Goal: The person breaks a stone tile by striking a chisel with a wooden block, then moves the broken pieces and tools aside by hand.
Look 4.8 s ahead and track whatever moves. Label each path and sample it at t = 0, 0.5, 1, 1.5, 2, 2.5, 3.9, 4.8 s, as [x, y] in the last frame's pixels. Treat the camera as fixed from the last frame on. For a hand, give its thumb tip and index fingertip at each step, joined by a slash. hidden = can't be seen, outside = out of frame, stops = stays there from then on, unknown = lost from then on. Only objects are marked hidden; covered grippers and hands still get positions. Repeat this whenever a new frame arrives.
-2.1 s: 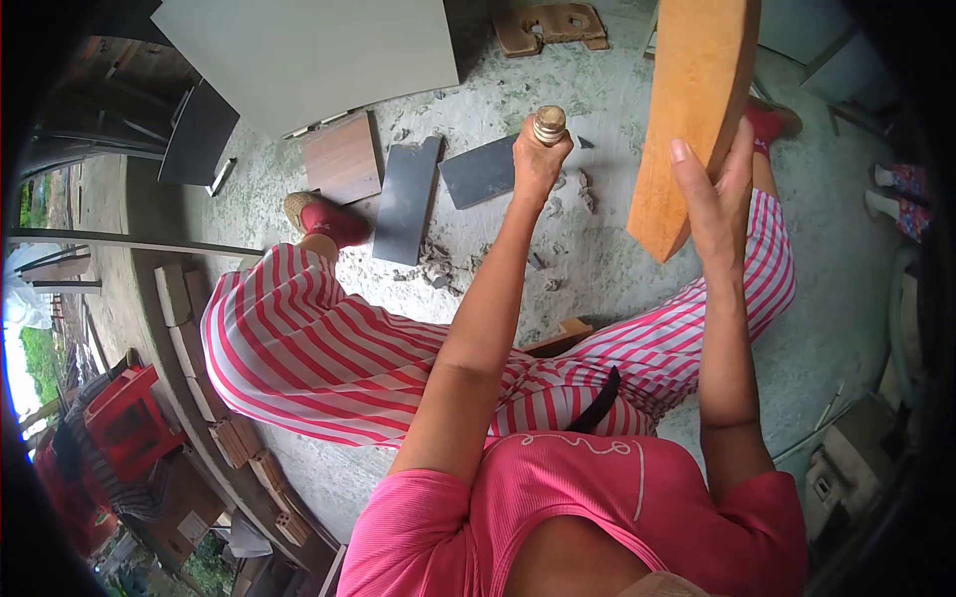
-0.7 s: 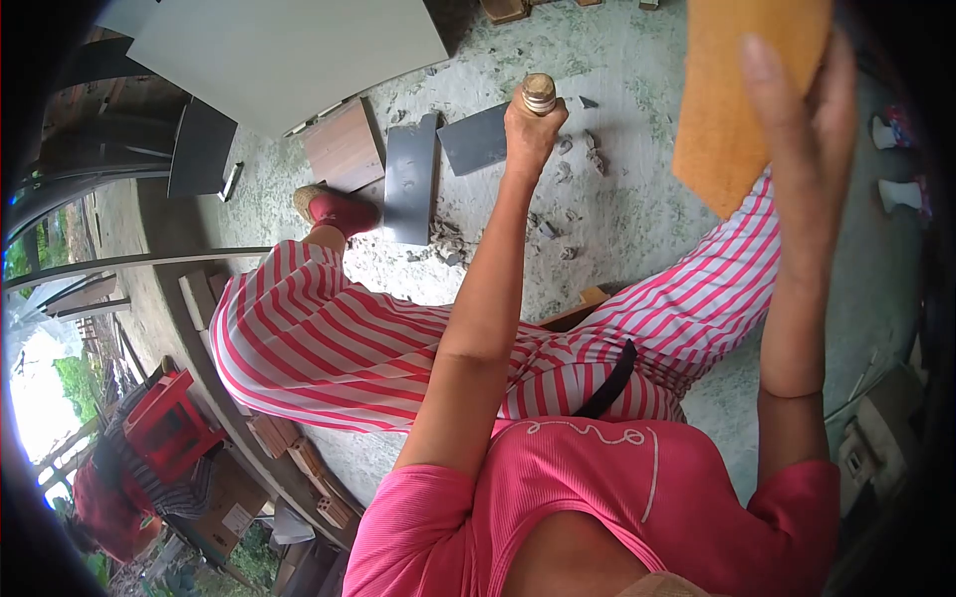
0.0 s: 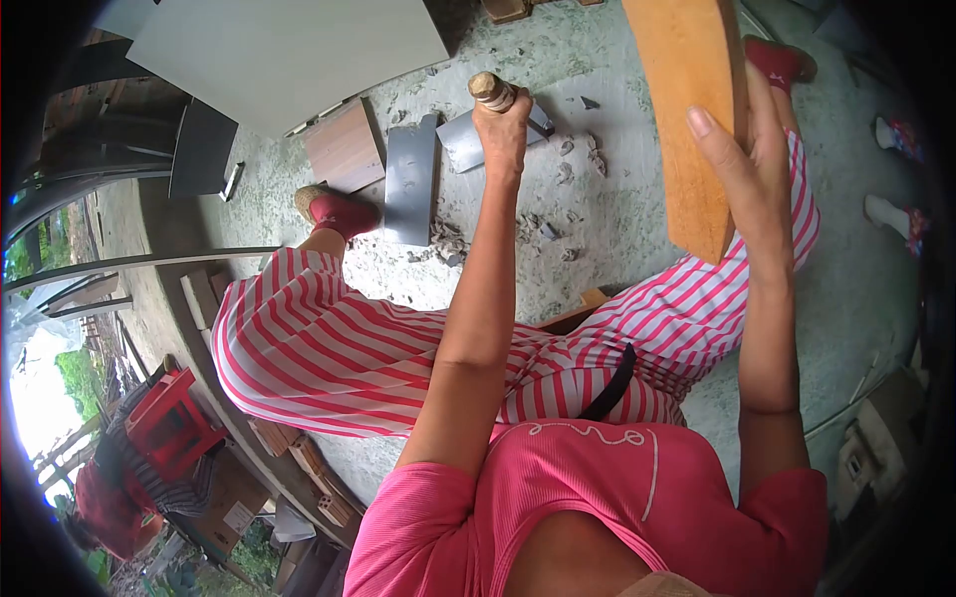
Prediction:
curved wooden block: [690, 104] [645, 157] [649, 187] [633, 156] [572, 142] [578, 141] [645, 164] [587, 88]
wooden-handled chisel: [505, 104] [483, 141] [498, 106] [511, 94] [517, 101] [523, 108] [512, 88] [532, 90]
left hand: [528, 96]/[519, 96] [470, 115]/[461, 119] [502, 81]/[488, 86] [531, 83]/[512, 81] [560, 96]/[538, 81] [546, 102]/[526, 92] [538, 86]/[521, 82] [558, 93]/[542, 78]
right hand: [696, 114]/[709, 52] [653, 198]/[657, 171] [653, 219]/[656, 199] [643, 195]/[655, 165] [603, 193]/[624, 137] [608, 180]/[626, 126] [664, 207]/[676, 164] [620, 143]/[628, 76]

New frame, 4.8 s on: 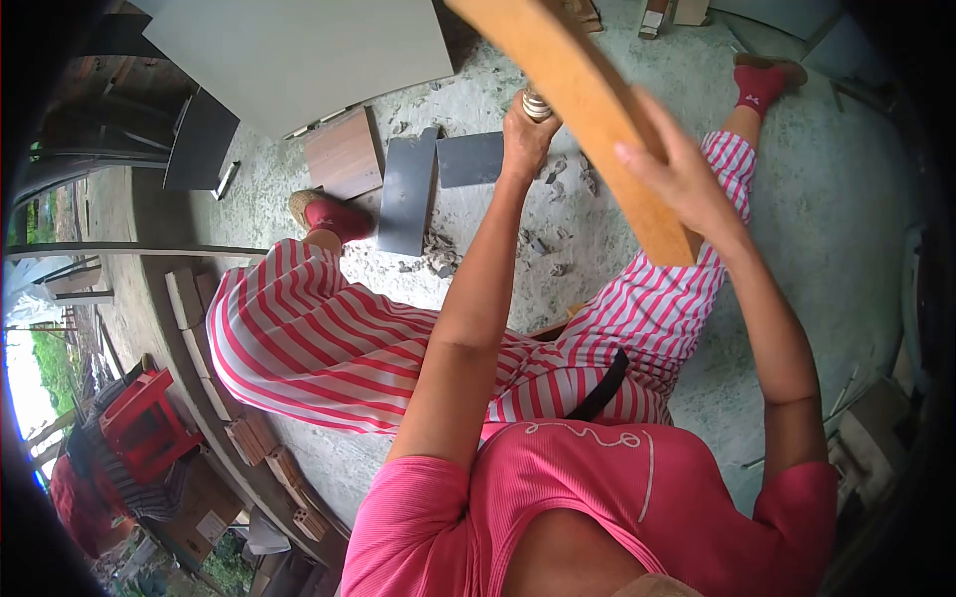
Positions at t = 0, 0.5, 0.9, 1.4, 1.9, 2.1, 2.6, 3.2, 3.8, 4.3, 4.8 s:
curved wooden block: [595, 107] [586, 102] [649, 110] [645, 182] [651, 199] [653, 187] [574, 157] [555, 114] [555, 150] [543, 94] [588, 83]
wooden-handled chisel: [536, 109] [533, 110] [512, 113] [450, 156] [491, 147] [494, 146] [515, 152] [515, 146] [503, 151] stops
left hand: [560, 113]/[545, 99] [556, 111]/[541, 100] [533, 110]/[520, 108] [441, 134]/[437, 141] [494, 120]/[477, 127] [503, 121]/[487, 126] [533, 131]/[507, 125] [540, 132]/[515, 127] [529, 130]/[504, 125] stops
right hand: [622, 156]/[630, 99] [625, 154]/[641, 100] [661, 137]/[659, 106] [658, 211]/[662, 180] [661, 226]/[670, 199] [667, 212]/[675, 182] [611, 188]/[627, 127] [617, 195]/[627, 118] [603, 191]/[612, 110] [604, 157]/[603, 72] [603, 132]/[613, 25]

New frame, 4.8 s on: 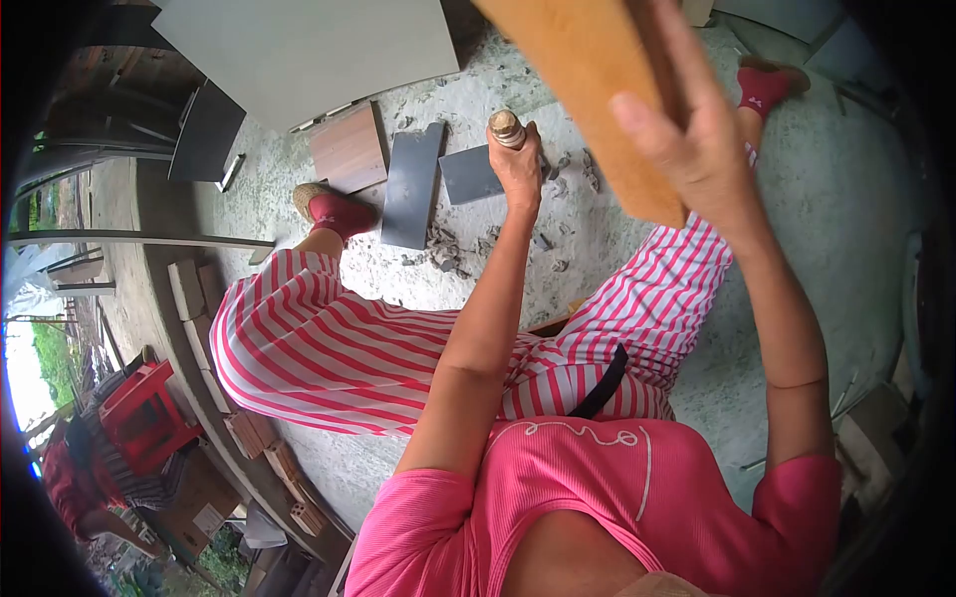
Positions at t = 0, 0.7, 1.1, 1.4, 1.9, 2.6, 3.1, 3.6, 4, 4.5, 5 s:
curved wooden block: [590, 75] [616, 134] [634, 179] [644, 194] [638, 211] [610, 154] [597, 44] [586, 40] [589, 44] stops
wooden-handled chisel: [511, 139] [483, 178] [475, 145] [480, 134] [491, 142] [474, 181] [511, 48] [551, 40] stops
left hand: [537, 125]/[512, 120] [465, 156]/[461, 161] [457, 124]/[451, 130] [470, 110]/[463, 118] [483, 112]/[477, 122] [462, 144]/[456, 151] [513, 26]/[507, 29] [521, 32]/[504, 26] [409, 133]/[401, 134] [457, 170]/[452, 169] [433, 210]/[383, 197]
right hand: [604, 121]/[615, 20] [630, 162]/[636, 124] [647, 206]/[659, 171] [656, 209]/[668, 186] [648, 216]/[655, 199] [616, 154]/[623, 146] [595, 45]/[619, 36] [589, 55]/[611, 36] [606, 88]/[625, 61] [596, 193]/[607, 171] [597, 197]/[602, 182]

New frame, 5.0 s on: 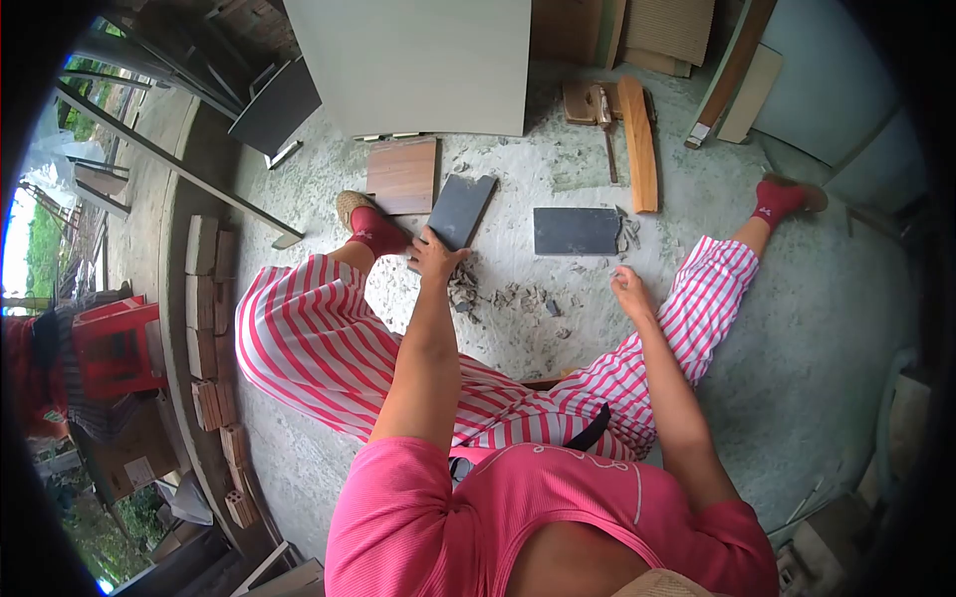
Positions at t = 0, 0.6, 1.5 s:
dark gray stone tile with jagged tip: [456, 216] [541, 184] [552, 205]
left hand: [466, 253]/[424, 227] [557, 217]/[514, 187] [508, 248]/[499, 252]
right hand: [611, 279]/[618, 267] [605, 285]/[612, 275] [566, 276]/[566, 264]

